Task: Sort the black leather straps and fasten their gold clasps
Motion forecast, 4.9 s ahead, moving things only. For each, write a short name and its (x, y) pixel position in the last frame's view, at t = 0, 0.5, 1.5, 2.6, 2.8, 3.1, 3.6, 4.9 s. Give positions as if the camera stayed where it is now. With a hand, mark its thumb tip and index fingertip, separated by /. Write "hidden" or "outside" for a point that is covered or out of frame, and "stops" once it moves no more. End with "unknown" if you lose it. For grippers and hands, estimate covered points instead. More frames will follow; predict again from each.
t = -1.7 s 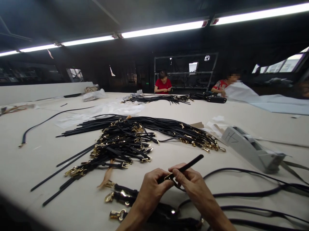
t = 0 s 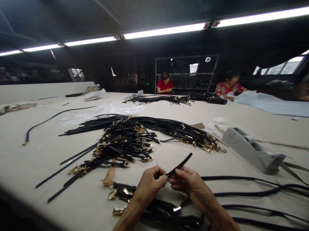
long black leather strap: (222, 178) (221, 177) (216, 169) (220, 185) (213, 198) (223, 197) (221, 190) (228, 191)
short black strap with gold buckle: (165, 177) (164, 176) (162, 178) (162, 173) (169, 178) (163, 183) (162, 182) (165, 180)
left hand: (167, 176)/(168, 180) (167, 176)/(168, 176) (166, 177)/(166, 168) (170, 178)/(169, 175) (175, 186)/(175, 181) (176, 191)/(177, 185) (175, 190)/(176, 186) (174, 186)/(173, 179)
right hand: (175, 169)/(174, 172) (177, 170)/(180, 172) (171, 175)/(170, 176) (221, 176)/(226, 185) (237, 176)/(239, 177) (160, 175)/(157, 170) (159, 179)/(153, 169) (185, 174)/(194, 187)

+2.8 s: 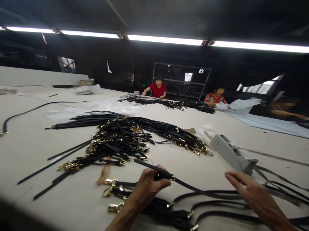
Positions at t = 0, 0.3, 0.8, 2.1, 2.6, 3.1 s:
long black leather strap: (203, 192) (211, 190) (209, 185) (215, 185) (219, 187) (221, 187)
short black strap with gold buckle: (164, 176) (159, 180) (158, 179) (161, 177) (163, 179) (160, 179)
right hand: (221, 175)/(222, 176) (158, 172)/(155, 168) (156, 176)/(151, 167) (180, 171)/(186, 183) (171, 176)/(177, 185) (169, 178)/(173, 180)

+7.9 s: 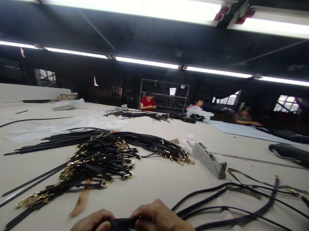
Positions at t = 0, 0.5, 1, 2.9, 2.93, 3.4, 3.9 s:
long black leather strap: (203, 192) (203, 193) (201, 195) (195, 194) (195, 194) (189, 198) (189, 196)
short black strap with gold buckle: (121, 224) (123, 226) (124, 229) (112, 225) (111, 225) (118, 226) (116, 225)
right hand: (139, 230)/(134, 224) outside outside outside outside outside outside

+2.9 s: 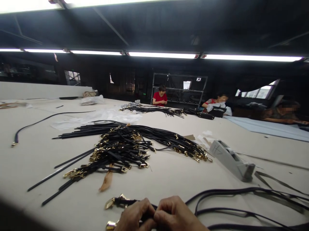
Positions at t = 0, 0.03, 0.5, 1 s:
long black leather strap: (215, 191) (215, 192) (208, 195) (208, 193)
right hand: (161, 220)/(158, 228) (161, 220)/(158, 229) (163, 226)/outside (165, 225)/(162, 230)

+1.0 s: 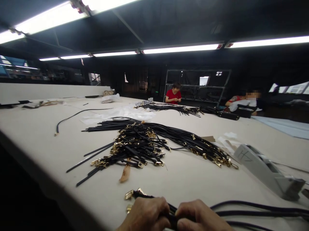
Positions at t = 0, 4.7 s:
left hand: (161, 221)/(165, 217) (175, 179)/(168, 183)
right hand: (183, 227)/outside (198, 178)/(194, 171)

